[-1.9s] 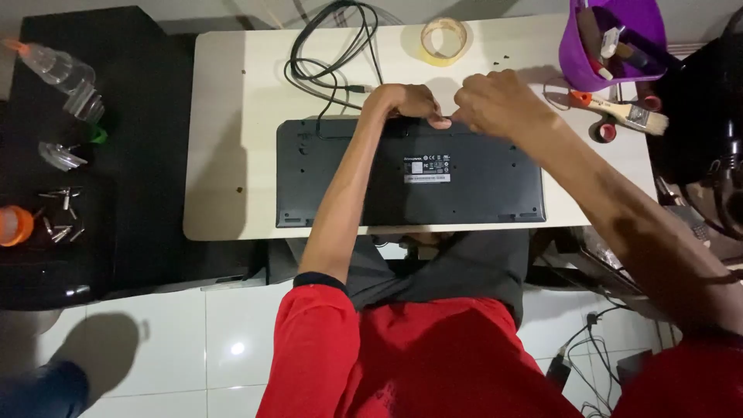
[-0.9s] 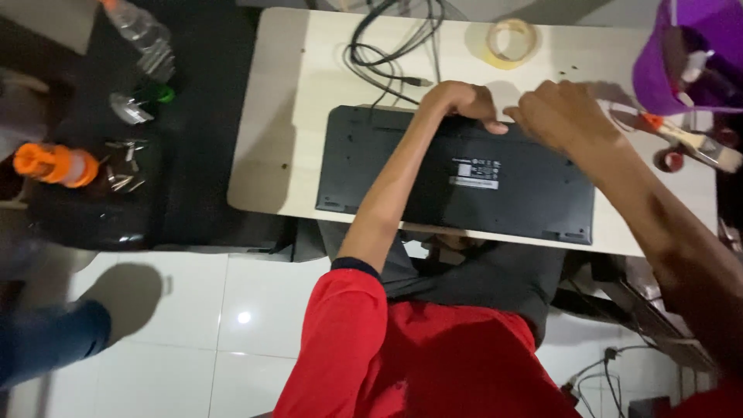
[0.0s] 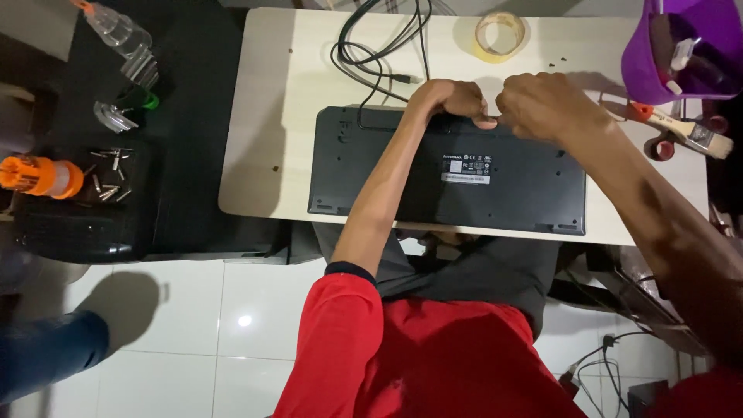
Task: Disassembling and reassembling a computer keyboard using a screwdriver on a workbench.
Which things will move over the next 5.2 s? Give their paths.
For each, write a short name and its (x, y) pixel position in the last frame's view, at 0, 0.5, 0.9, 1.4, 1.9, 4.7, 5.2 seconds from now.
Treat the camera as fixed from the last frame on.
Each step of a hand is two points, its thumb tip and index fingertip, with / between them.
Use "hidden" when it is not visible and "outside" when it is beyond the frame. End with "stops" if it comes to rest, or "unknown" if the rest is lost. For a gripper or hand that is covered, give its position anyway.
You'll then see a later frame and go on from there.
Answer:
black computer keyboard: (448, 170) (448, 170) (452, 170) (453, 157) (472, 145) (461, 195) (460, 194)
small red-handled screwdriver: (500, 116) (502, 115) (553, 109) (643, 99) (653, 146) hidden hidden
left hand: (492, 123)/(475, 131) (493, 124)/(469, 114) (488, 122)/(479, 132) (501, 114)/(492, 104) (526, 130)/(523, 95) (305, 192)/(296, 162) (303, 197)/(298, 166)
right hand: (523, 121)/(524, 120) (533, 116)/(528, 124) (494, 122)/(525, 124) (626, 100)/(628, 94) (600, 145)/(646, 142) unknown

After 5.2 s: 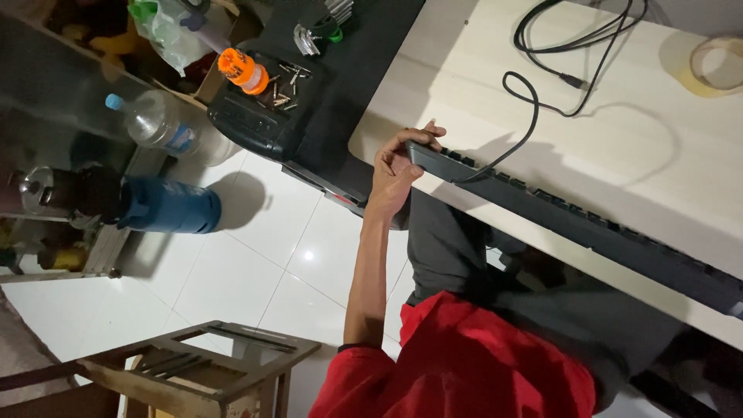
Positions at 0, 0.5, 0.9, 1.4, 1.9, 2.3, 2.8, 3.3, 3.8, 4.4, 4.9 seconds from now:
black computer keyboard: (586, 226) (598, 237) (599, 209) (596, 173) (554, 182) (552, 183) (556, 184) (550, 182) (540, 184) (561, 185) (561, 185)
small red-handled screwdriver: hidden hidden outside outside outside outside outside outside outside outside (735, 314)
tiny black screw: hidden hidden hidden hidden hidden hidden hidden outside (736, 298) (718, 289) hidden
left hand: (424, 167)/(430, 138) (414, 158)/(433, 137) (432, 125)/(456, 108) (483, 64)/(464, 96) (482, 83)/(460, 93) (478, 84)/(448, 91) (470, 94)/(445, 119) (469, 97)/(444, 118) (467, 96)/(442, 103) (554, 141)/(556, 131) (678, 283)/(692, 279)

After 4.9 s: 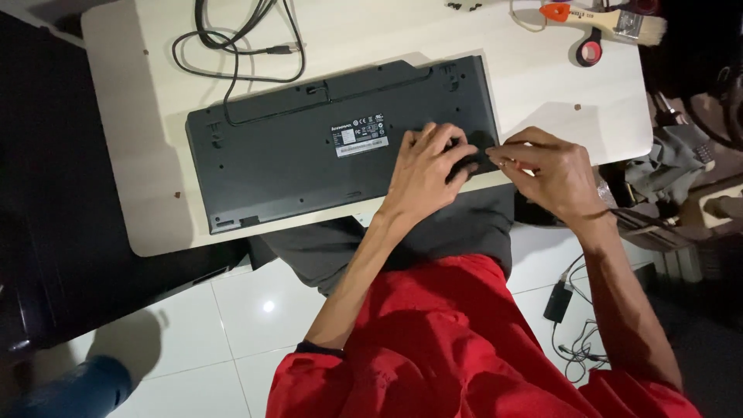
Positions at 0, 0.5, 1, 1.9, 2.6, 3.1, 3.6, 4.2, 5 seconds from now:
small red-handled screwdriver: (511, 163) (507, 161) (501, 167) (515, 159) (511, 158) (505, 159) (495, 156) (495, 153) (494, 148)
left hand: (468, 165)/(473, 155) (472, 168)/(472, 156) (476, 169)/(472, 156) (483, 163)/(487, 155) (486, 162)/(481, 158) (492, 161)/(485, 155) (481, 153)/(486, 153) (482, 158)/(487, 150) (484, 159)/(484, 153)
right hand: (503, 157)/(491, 154) (502, 158)/(494, 157) (508, 170)/(501, 166) (516, 164)/(505, 152) (509, 161)/(502, 158) (508, 164)/(503, 164) (510, 160)/(479, 151) (495, 164)/(484, 152) (492, 154)/(515, 135)

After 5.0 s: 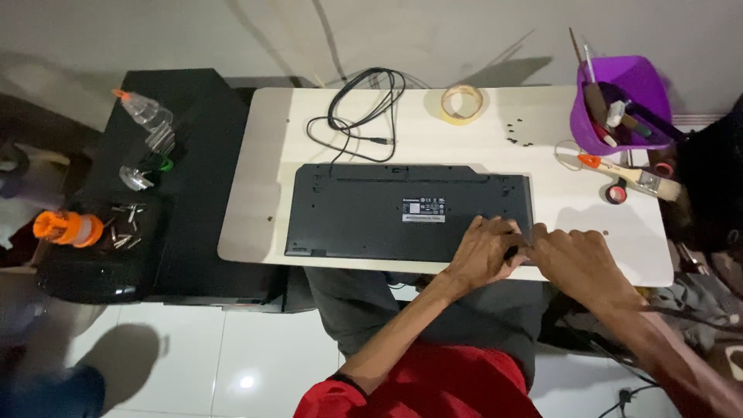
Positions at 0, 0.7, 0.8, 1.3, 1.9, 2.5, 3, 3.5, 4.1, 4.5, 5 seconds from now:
left hand: (520, 253)/(520, 249) (526, 255)/(524, 249) (521, 254)/(527, 243) (527, 255)/(522, 248) (528, 255)/(523, 249) (524, 255)/(525, 249) (523, 270)/(516, 251) (526, 275)/(519, 247) (524, 261)/(523, 263) (526, 263)/(526, 263) (522, 259)/(527, 258)
right hand: (527, 252)/(548, 242) (557, 250)/(549, 254) (552, 257)/(528, 251) (541, 248)/(550, 265) (544, 243)/(551, 261) (553, 250)/(515, 240) (544, 254)/(550, 269) (535, 249)/(551, 254) (528, 255)/(532, 256) (549, 251)/(546, 253) (542, 256)/(544, 253)

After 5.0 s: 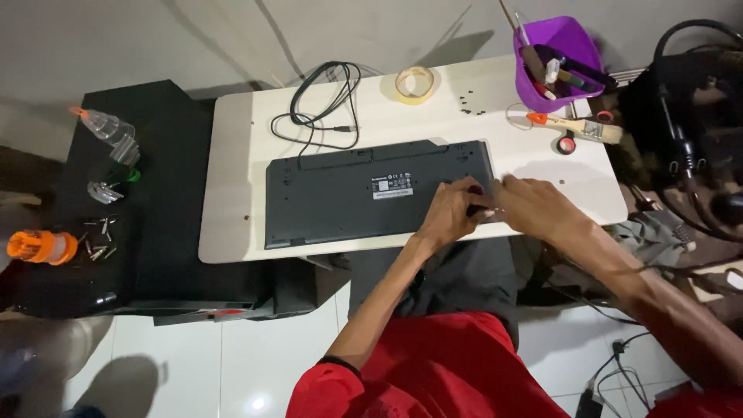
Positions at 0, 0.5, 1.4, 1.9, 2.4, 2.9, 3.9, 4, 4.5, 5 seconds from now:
small red-handled screwdriver: (496, 209) (510, 201) (535, 193) stops
left hand: (485, 214)/(489, 212) (488, 206)/(491, 208) (445, 126)/(446, 124) (446, 124)/(445, 120) (445, 117)/(445, 116) (450, 112)/(452, 106) (483, 115)/(477, 113) (481, 121)/(479, 114) (460, 118)/(464, 114) (463, 121)/(465, 114)
right hand: (503, 208)/(505, 206) (509, 203)/(508, 195) (520, 184)/(522, 179) (515, 185)/(520, 179) (517, 184)/(520, 179) (522, 179)/(527, 174) stops

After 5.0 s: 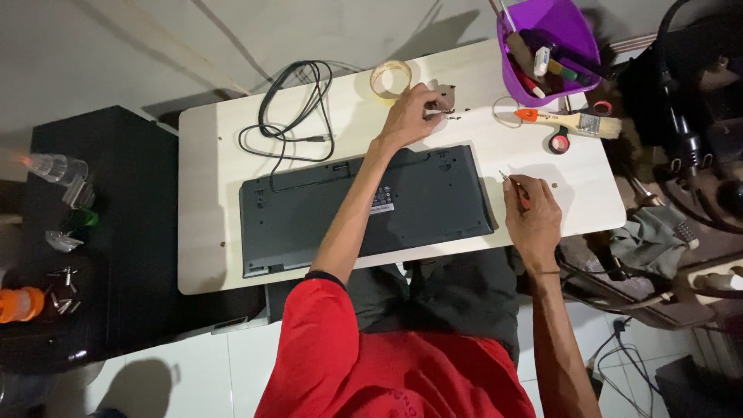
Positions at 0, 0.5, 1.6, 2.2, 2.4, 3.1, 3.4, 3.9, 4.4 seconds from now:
tiny black screw: hidden hidden hidden hidden hidden (437, 153) (456, 186) (480, 205) (475, 194)
left hand: (444, 115)/(446, 107) (436, 111)/(440, 102) (433, 96)/(436, 89) (442, 96)/(444, 91) (443, 96)/(444, 92) (434, 153)/(435, 160) (456, 186)/(456, 182) (469, 210)/(480, 206) (467, 195)/(469, 190)
right hand: (507, 182)/(511, 179) (509, 183)/(513, 179) (509, 183)/(512, 179) (511, 182)/(513, 177) (508, 183)/(513, 179) (506, 181)/(512, 177) (509, 179)/(513, 174) (517, 180)/(512, 173) (500, 204)/(497, 192)

